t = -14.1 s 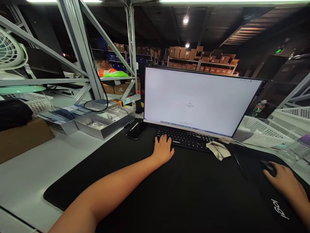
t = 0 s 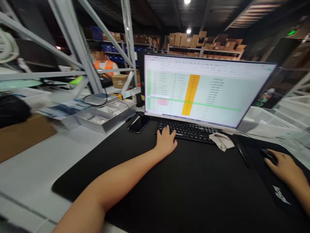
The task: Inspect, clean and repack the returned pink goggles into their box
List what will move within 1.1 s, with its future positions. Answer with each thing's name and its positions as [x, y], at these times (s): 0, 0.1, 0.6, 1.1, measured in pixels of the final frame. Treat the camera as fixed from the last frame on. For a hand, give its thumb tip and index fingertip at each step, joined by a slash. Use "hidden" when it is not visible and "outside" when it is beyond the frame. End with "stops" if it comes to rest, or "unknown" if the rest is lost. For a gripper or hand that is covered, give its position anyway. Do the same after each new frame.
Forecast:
white cleaning cloth: [221, 141] [221, 141] [212, 135] [214, 138]
right hand: [263, 154]/[265, 150] [264, 155]/[268, 149] [210, 136]/[208, 129] [218, 138]/[216, 134]

